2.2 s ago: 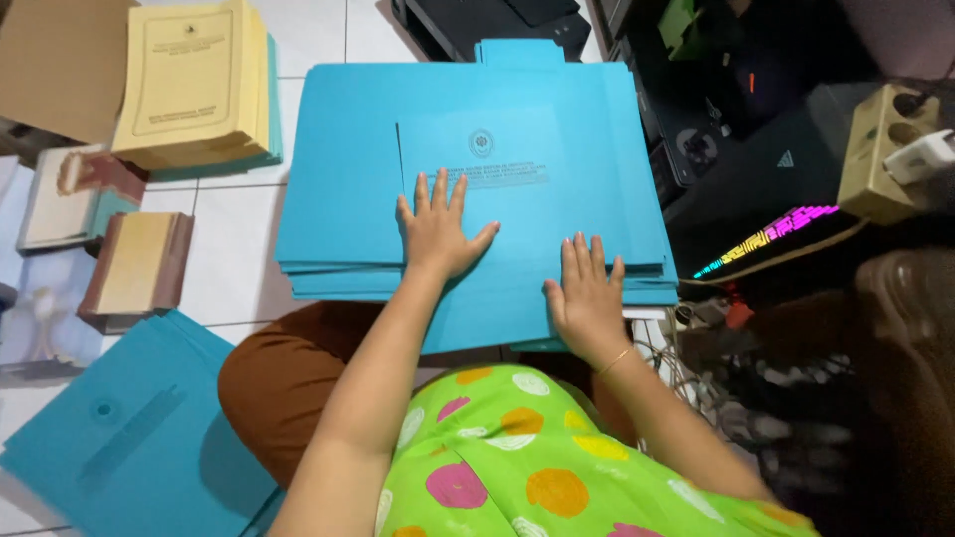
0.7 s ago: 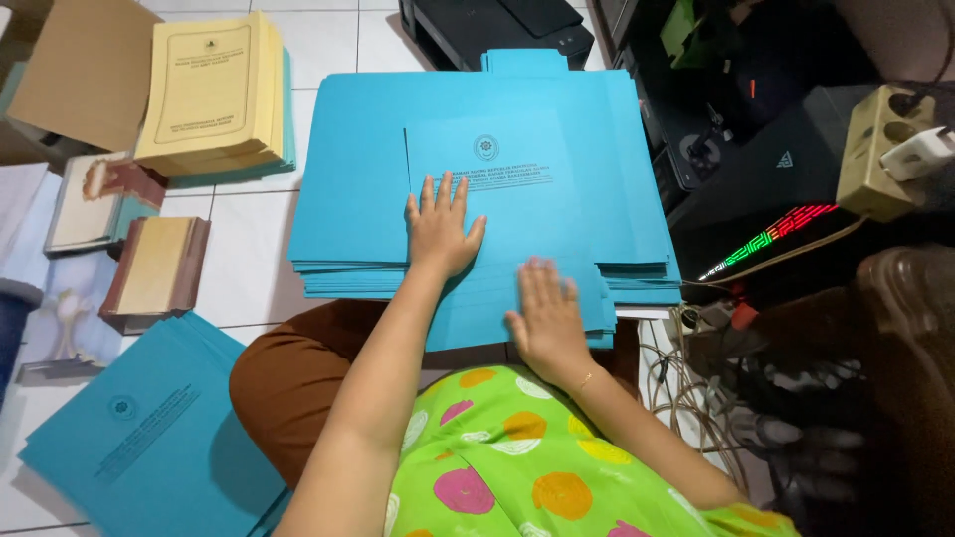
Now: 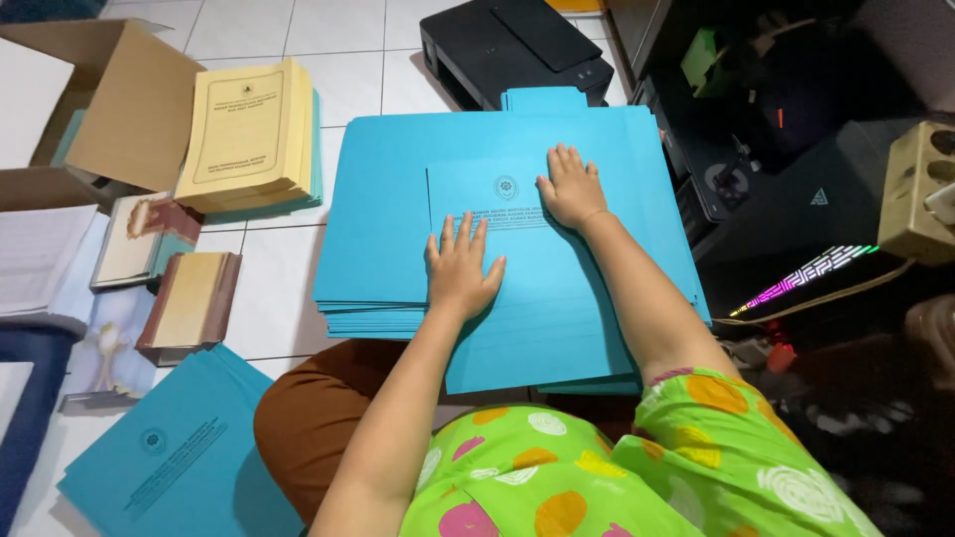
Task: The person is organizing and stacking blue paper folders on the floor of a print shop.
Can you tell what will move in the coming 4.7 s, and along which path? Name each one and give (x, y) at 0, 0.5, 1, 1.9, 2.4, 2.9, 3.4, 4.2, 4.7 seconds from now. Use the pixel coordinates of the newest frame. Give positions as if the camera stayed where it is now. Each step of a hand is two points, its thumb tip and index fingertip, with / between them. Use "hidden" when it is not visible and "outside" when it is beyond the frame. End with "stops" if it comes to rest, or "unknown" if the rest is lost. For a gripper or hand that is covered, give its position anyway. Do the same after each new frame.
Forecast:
left hand: (501, 259)/(483, 223) (505, 256)/(480, 221) (517, 186)/(492, 152) (539, 343)/(542, 297) (522, 190)/(501, 160) (482, 295)/(456, 258) (542, 356)/(540, 310) (481, 231)/(453, 202) (433, 352)/(397, 320)
right hand: (536, 178)/(550, 151) (556, 330)/(568, 290) (541, 355)/(551, 308) (543, 354)/(553, 310) (541, 358)/(548, 312) (544, 359)/(550, 315) (547, 360)/(553, 316) (546, 358)/(550, 315) (543, 354)/(547, 311)

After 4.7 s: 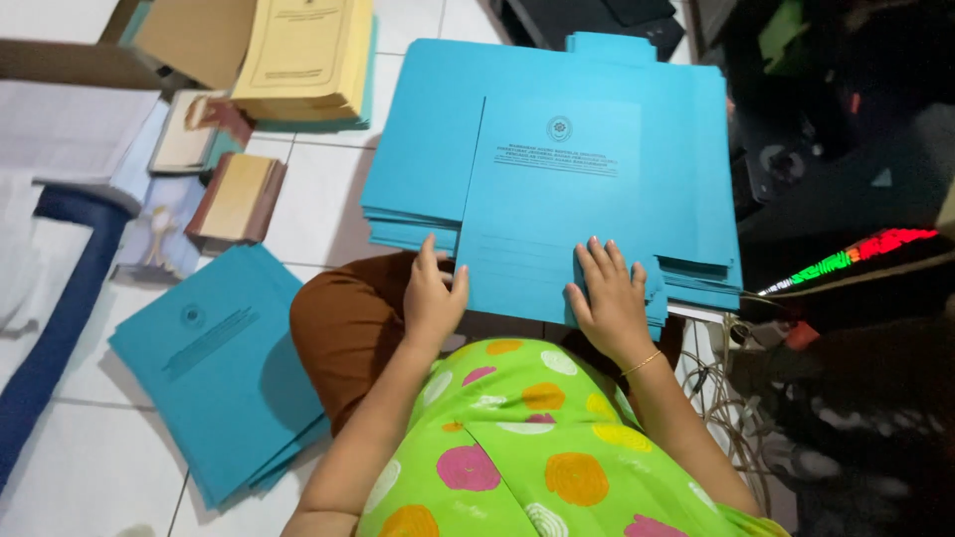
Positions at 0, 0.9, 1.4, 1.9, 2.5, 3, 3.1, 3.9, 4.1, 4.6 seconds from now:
blue paper folder with printed emblem: (555, 201) (180, 385) (217, 378) (243, 332) stops
blue paper folder with flaps and printed emblem: hidden (514, 196) (514, 196) (540, 157) (548, 174) (539, 180) (537, 181) (537, 177) (537, 174) (543, 170)
left hand: (461, 272)/(429, 237) (147, 483)/(126, 474) (229, 403)/(195, 402) (538, 208)/(525, 157) (561, 201)/(533, 157) (556, 215)/(531, 169) (555, 216)/(530, 170) (578, 139)/(543, 101) (578, 115)/(543, 82) (570, 224)/(536, 183)
right hand: (568, 288)/(578, 247) (270, 381)/(281, 379) (319, 354)/(324, 337) (615, 219)/(623, 192) (649, 205)/(686, 186) (639, 131)/(683, 117) (642, 116)/(684, 105) (633, 240)/(683, 215) (636, 235)/(685, 212) (647, 229)/(719, 189)

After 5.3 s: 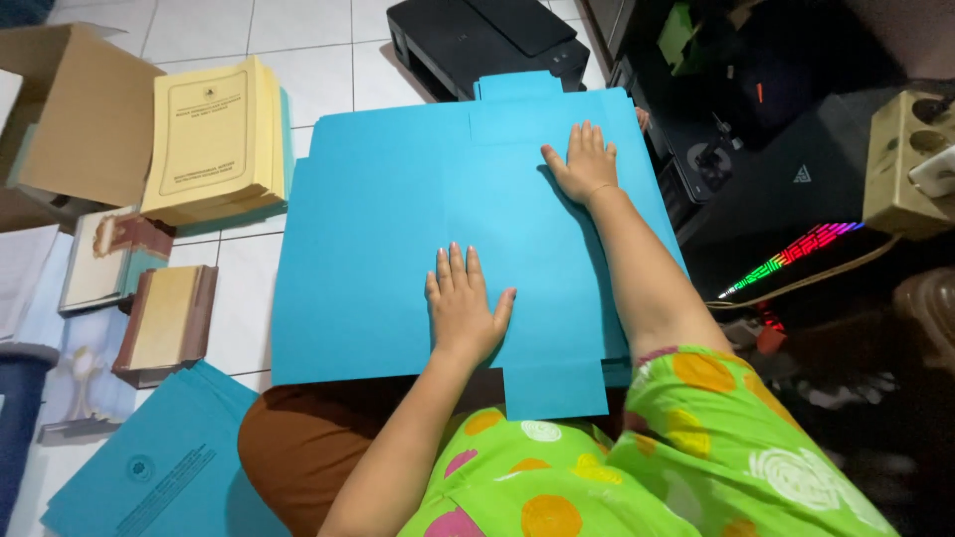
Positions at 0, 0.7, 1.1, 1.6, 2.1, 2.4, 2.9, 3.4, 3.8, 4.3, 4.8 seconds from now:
blue paper folder with flaps and printed emblem: (452, 257) (446, 260) (447, 256) (442, 256) (436, 229) (434, 223) (431, 220) (431, 267) (434, 265) (436, 251) (444, 248)
left hand: (512, 291)/(470, 252) (497, 243)/(454, 208) (489, 225)/(454, 191) (482, 261)/(446, 226) (480, 226)/(442, 198) (479, 219)/(439, 193) (478, 226)/(440, 197) (472, 182)/(443, 147) (476, 122)/(455, 136) (550, 168)/(535, 142) (501, 222)/(472, 191)
right hand: (541, 150)/(576, 131) (563, 321)/(593, 277) (568, 312)/(597, 273) (616, 388)/(615, 320) (574, 287)/(600, 259) (519, 266)/(549, 234) (550, 278)/(570, 242) (539, 330)/(565, 287) (541, 325)/(566, 284) stops

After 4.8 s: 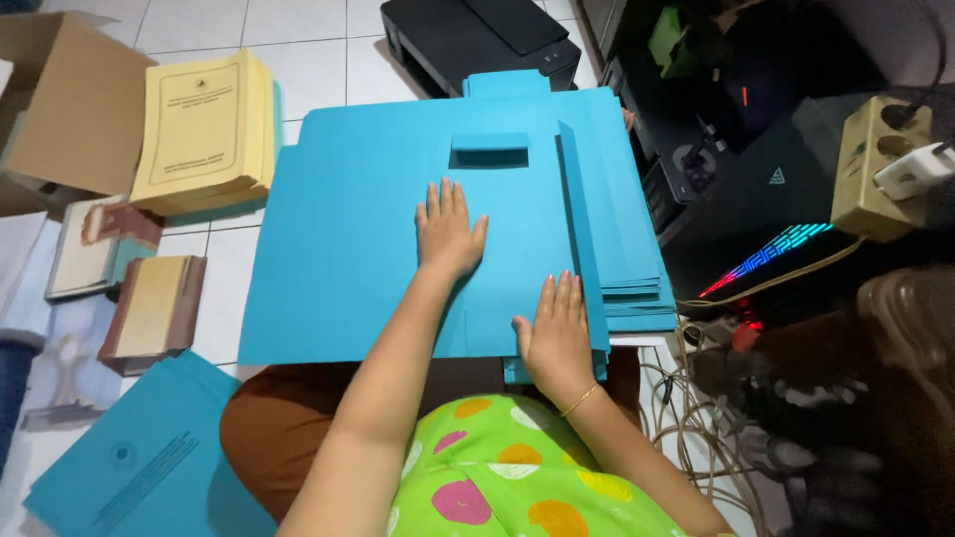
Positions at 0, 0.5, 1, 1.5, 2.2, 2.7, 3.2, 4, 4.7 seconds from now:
blue paper folder with flaps and printed emblem: (427, 243) (427, 247) (420, 246) (510, 229) (497, 238) stops
left hand: (484, 219)/(456, 189) (248, 316)/(243, 326) (250, 284)/(310, 246) (517, 309)/(506, 273) (480, 243)/(448, 199) (480, 239)/(441, 199) (465, 227)/(440, 196) (468, 231)/(437, 195) (463, 222)/(440, 197)
right hand: (517, 317)/(551, 278) (519, 320)/(562, 255) (562, 272)/(571, 251) (646, 224)/(597, 219) (454, 197)/(472, 166) (511, 192)/(535, 167) (481, 326)/(490, 278) (520, 181)/(542, 155) (472, 257)/(472, 216)

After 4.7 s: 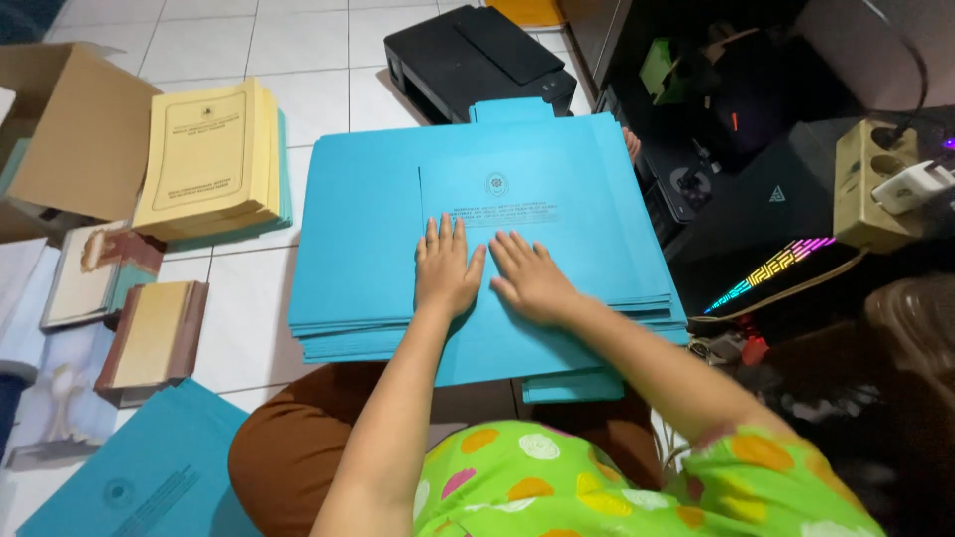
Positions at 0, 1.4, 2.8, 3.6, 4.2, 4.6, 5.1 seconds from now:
left hand: (483, 247)/(458, 222) (478, 250)/(459, 221) (472, 183)/(439, 161) (531, 273)/(523, 237) (486, 259)/(448, 227) (546, 351)/(540, 304) (484, 183)/(453, 156)
right hand: (492, 282)/(490, 241) (493, 275)/(482, 241) (541, 272)/(552, 238) (550, 265)/(555, 237) stops

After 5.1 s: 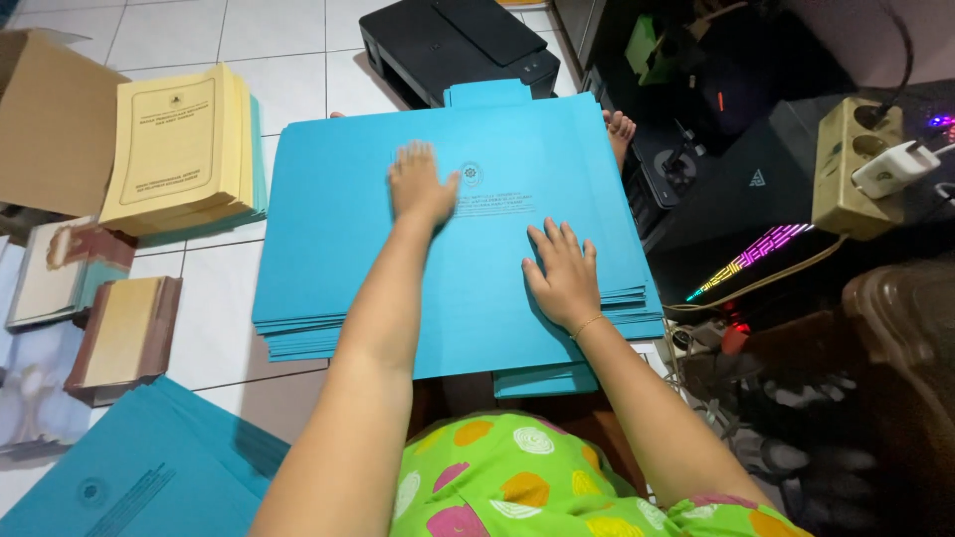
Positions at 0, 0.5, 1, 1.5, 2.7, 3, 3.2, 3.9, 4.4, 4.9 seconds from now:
blue paper folder with flaps and printed emblem: (483, 252) (484, 256) (485, 258) (481, 258) (205, 381) (43, 527) outside (117, 535) (132, 521) (132, 521)
left hand: (459, 174)/(427, 148) (450, 311)/(423, 273) (512, 239)/(509, 206) (458, 243)/(424, 210) (199, 498)/(166, 471) outside outside (186, 521)/(141, 528) (346, 358)/(311, 321) (439, 307)/(423, 265)
right hand: (525, 259)/(531, 231) (526, 260)/(532, 232) (526, 263)/(531, 235) (524, 264)/(529, 237) (368, 378)/(359, 359) (194, 483)/(202, 457) (174, 496)/(201, 464) (274, 415)/(278, 402) (552, 435)/(521, 397) (679, 468)/(654, 422)

